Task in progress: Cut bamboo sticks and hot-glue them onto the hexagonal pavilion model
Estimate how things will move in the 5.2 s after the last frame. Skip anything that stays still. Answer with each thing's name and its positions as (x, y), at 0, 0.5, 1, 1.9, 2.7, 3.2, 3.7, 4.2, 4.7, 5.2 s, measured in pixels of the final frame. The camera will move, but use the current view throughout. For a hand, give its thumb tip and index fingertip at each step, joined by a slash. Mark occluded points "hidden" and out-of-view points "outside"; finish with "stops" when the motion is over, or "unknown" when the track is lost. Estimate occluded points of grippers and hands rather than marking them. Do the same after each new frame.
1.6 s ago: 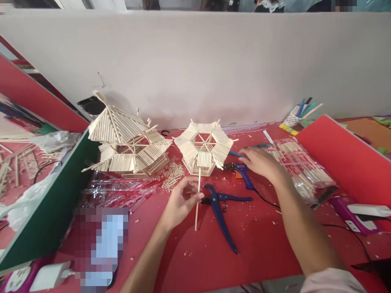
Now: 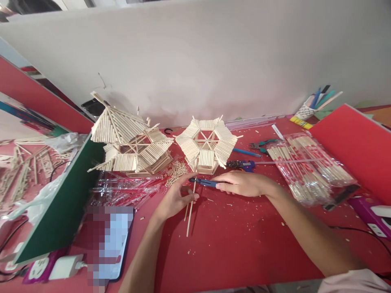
blue cutting pliers: (213, 185) (212, 182) (212, 184) (208, 186) (210, 188) (221, 194) (218, 201) (218, 207) stops
long bamboo stick: (192, 206) (192, 203) (191, 202) (185, 205) (185, 205) (182, 213) (182, 213) hidden hidden hidden
short bamboo piece: hidden hidden hidden hidden hidden (189, 180) (198, 184) (208, 183) (210, 182) (206, 184)
left hand: (200, 194)/(199, 174) (199, 193)/(197, 173) (199, 192)/(196, 173) (196, 189)/(194, 174) (197, 193)/(196, 176) (191, 181)/(194, 177) (194, 185)/(201, 184) (202, 191)/(211, 190) (208, 185)/(211, 182) (205, 184)/(207, 188)
right hand: (215, 185)/(209, 186) (216, 183)/(205, 180) (215, 184)/(204, 180) (208, 186)/(215, 189) (211, 189)/(220, 192) (222, 198)/(230, 191) (212, 203)/(224, 190) (207, 181)/(206, 182) (210, 180)/(210, 180) (209, 184)/(208, 186)

